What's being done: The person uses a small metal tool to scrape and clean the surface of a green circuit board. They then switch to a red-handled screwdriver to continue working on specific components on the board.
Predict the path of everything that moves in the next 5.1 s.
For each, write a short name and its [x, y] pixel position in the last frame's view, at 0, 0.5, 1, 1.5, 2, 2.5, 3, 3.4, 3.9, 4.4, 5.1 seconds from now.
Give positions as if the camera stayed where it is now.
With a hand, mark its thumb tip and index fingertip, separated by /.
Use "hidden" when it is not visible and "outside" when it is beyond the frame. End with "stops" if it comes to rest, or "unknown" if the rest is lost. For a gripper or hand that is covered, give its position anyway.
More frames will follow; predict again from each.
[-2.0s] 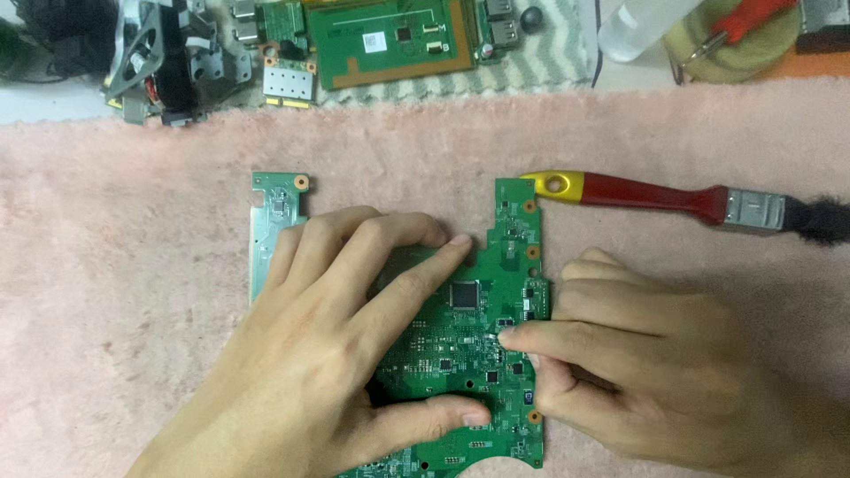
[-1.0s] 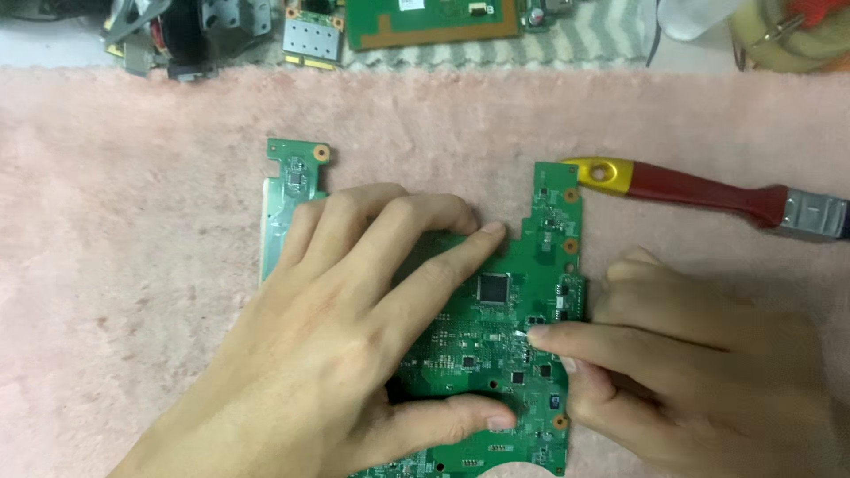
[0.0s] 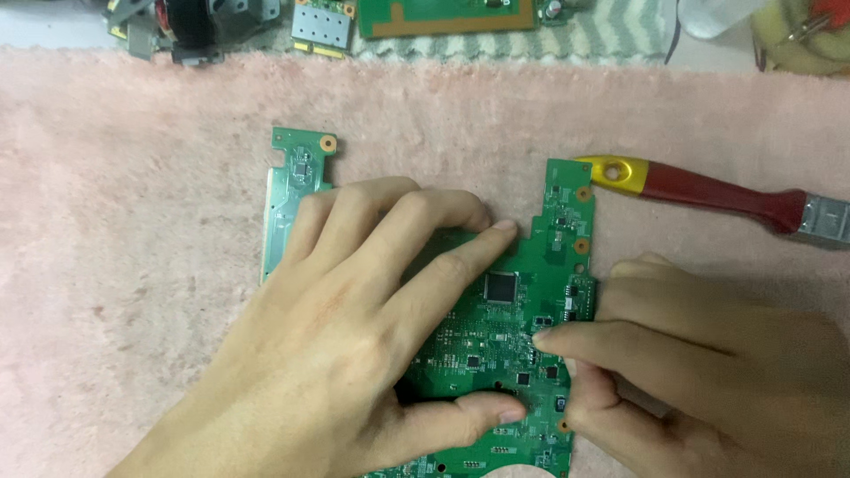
green circuit board: [436, 352] [437, 353] [436, 356] [430, 360] [431, 359] [428, 357] [433, 364] [430, 370] [422, 364] stops
small metal precision screwdriver: [587, 364] [591, 360] [595, 359] [602, 356] [611, 354] [611, 362] [609, 366] [603, 371] [601, 368] [594, 362] [592, 363]
left hand: [534, 415]/[516, 225] [534, 414]/[517, 225] [536, 421]/[515, 225] [530, 425]/[513, 225] [532, 428]/[513, 225] [531, 425]/[514, 227] [539, 429]/[522, 228] [540, 437]/[519, 230] stops
right hand: [576, 350]/[543, 341] [578, 330]/[549, 352] [580, 334]/[551, 346] [588, 341]/[546, 349] [567, 335]/[569, 341] [563, 334]/[603, 371] [560, 334]/[613, 383] [572, 331]/[632, 394] [556, 332]/[648, 378] [544, 325]/[648, 373] [546, 340]/[644, 372]

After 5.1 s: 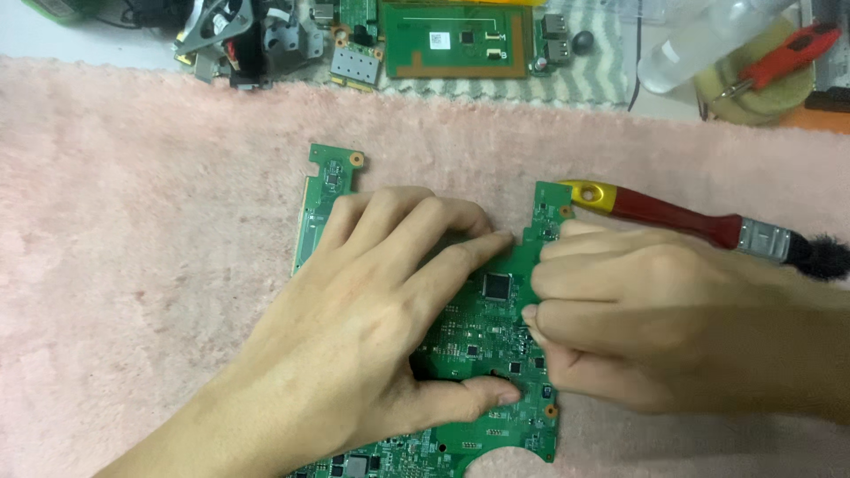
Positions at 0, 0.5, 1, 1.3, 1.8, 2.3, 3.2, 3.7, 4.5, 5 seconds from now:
green circuit board: [432, 343] [430, 340] [434, 336] [440, 333] [447, 331] [450, 334] [460, 342] [453, 340] stops
small metal precision screwdriver: [571, 347] [581, 347] [602, 338] [584, 345] [574, 354] [599, 339] [588, 226] [548, 263] [548, 276] [555, 284]
left hand: [526, 407]/[508, 233] [523, 401]/[508, 231] [522, 397]/[508, 228] [524, 390]/[512, 231] [529, 383]/[509, 235] [530, 386]/[514, 233] [530, 395]/[523, 239] stops
right hand: [533, 330]/[612, 352] [533, 325]/[620, 369] [562, 315]/[619, 357] [540, 328]/[619, 363] [536, 337]/[577, 350] [560, 331]/[581, 351] [558, 273]/[550, 197] [528, 310]/[550, 199] [512, 335]/[547, 212] [514, 331]/[558, 237]

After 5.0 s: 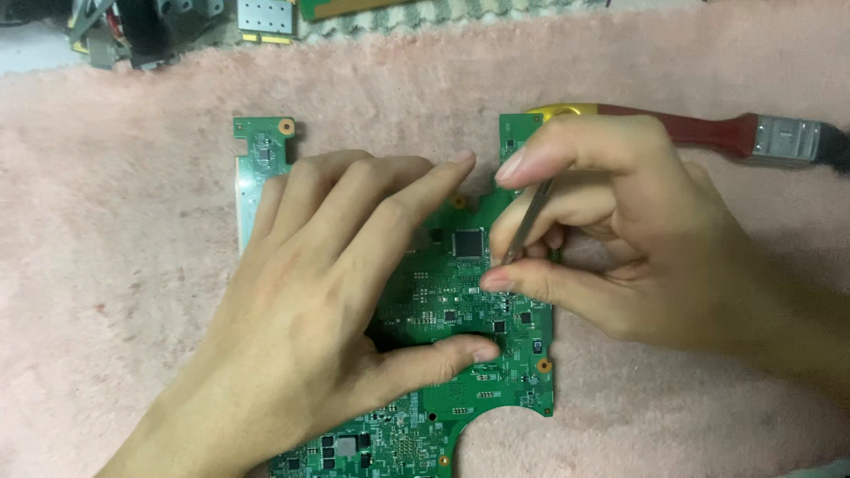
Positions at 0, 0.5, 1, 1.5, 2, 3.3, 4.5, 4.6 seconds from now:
green circuit board: [405, 312] [407, 314] [403, 315] [391, 320] [387, 322] [389, 320] [385, 331] [390, 327]
small metal precision screwdriver: [526, 228] [527, 214] [533, 238] [543, 213] [538, 218] [537, 227] [597, 164] [599, 161]
left hand: [500, 356]/[465, 165] [499, 361]/[460, 158] [498, 359]/[456, 150] [498, 365]/[450, 158] [496, 369]/[445, 160] [497, 368]/[450, 158] [499, 405]/[462, 183] [515, 466]/[472, 192]
right hand: [491, 286]/[518, 174] [492, 283]/[510, 156] [499, 288]/[537, 188] [508, 274]/[540, 142] [503, 277]/[538, 144] [507, 286]/[536, 163] [533, 235]/[609, 44] [530, 236]/[577, 95]

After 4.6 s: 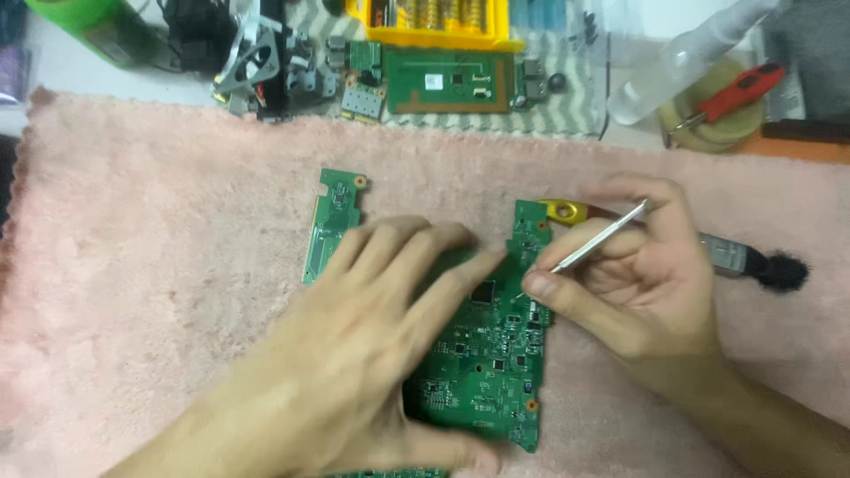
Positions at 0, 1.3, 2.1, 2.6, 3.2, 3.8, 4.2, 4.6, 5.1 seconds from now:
green circuit board: [422, 343] [419, 384] [419, 362] [423, 376] [421, 371] [418, 369] [418, 368] [419, 369] [421, 382]
small metal precision screwdriver: [591, 244] [549, 420] [538, 407] [536, 412] [535, 407] [548, 406] [544, 403] [541, 401] [558, 414]
left hand: [507, 476]/[501, 249] [503, 428]/[429, 297] [484, 407]/[427, 290] [507, 414]/[429, 293] [501, 412]/[428, 292] [500, 418]/[428, 290] [498, 411]/[427, 290] [498, 411]/[426, 289] [507, 431]/[428, 298]
right hand: [534, 293]/[579, 196] [503, 373]/[513, 413] [512, 408]/[499, 409] [492, 346]/[497, 407] [489, 349]/[500, 404] [500, 362]/[514, 394] [498, 362]/[514, 403] [497, 354]/[515, 406] [511, 364]/[545, 418]

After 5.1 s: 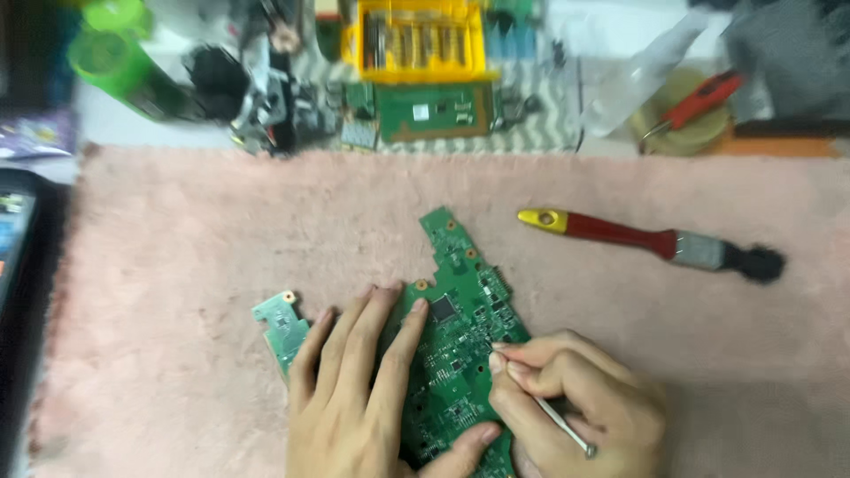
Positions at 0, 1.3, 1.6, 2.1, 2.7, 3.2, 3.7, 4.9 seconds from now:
green circuit board: [418, 377] [432, 372] [431, 340] [444, 327] [454, 317] [455, 343] [441, 334] [443, 328]
small metal precision screwdriver: [543, 402] [713, 362] [737, 358] [702, 257] [714, 228] [685, 278] [511, 302] [487, 332]
red and yellow handled paintbrush: [651, 240] [651, 240] [651, 240] [654, 239] [670, 209] stops
left hand: [497, 419]/[422, 302] [440, 477]/[573, 314] [376, 459]/[577, 376] [376, 434]/[580, 380] [408, 399]/[573, 383] [392, 294]/[469, 256] [448, 267]/[449, 226] [448, 272]/[448, 243]
right hand: [500, 359]/[531, 406] [665, 350]/[674, 336] [701, 348]/[707, 326] [680, 264]/[672, 218] [679, 230]/[692, 205] [678, 268]/[626, 292] [493, 333]/[498, 231] [476, 382]/[470, 275]

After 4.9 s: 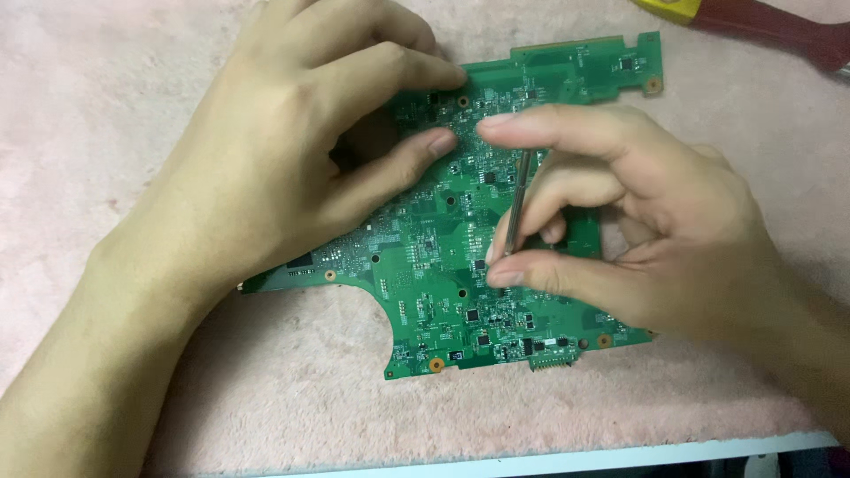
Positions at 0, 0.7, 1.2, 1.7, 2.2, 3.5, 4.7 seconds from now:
small metal precision screwdriver: [515, 215] [521, 217] [533, 233] [524, 228] [526, 229] [522, 227] [531, 240]
right hand: [497, 283]/[491, 130] [497, 278]/[494, 136] [507, 283]/[520, 151] [501, 290]/[500, 152] [503, 291]/[502, 153] [496, 284]/[497, 151] [513, 286]/[527, 156]

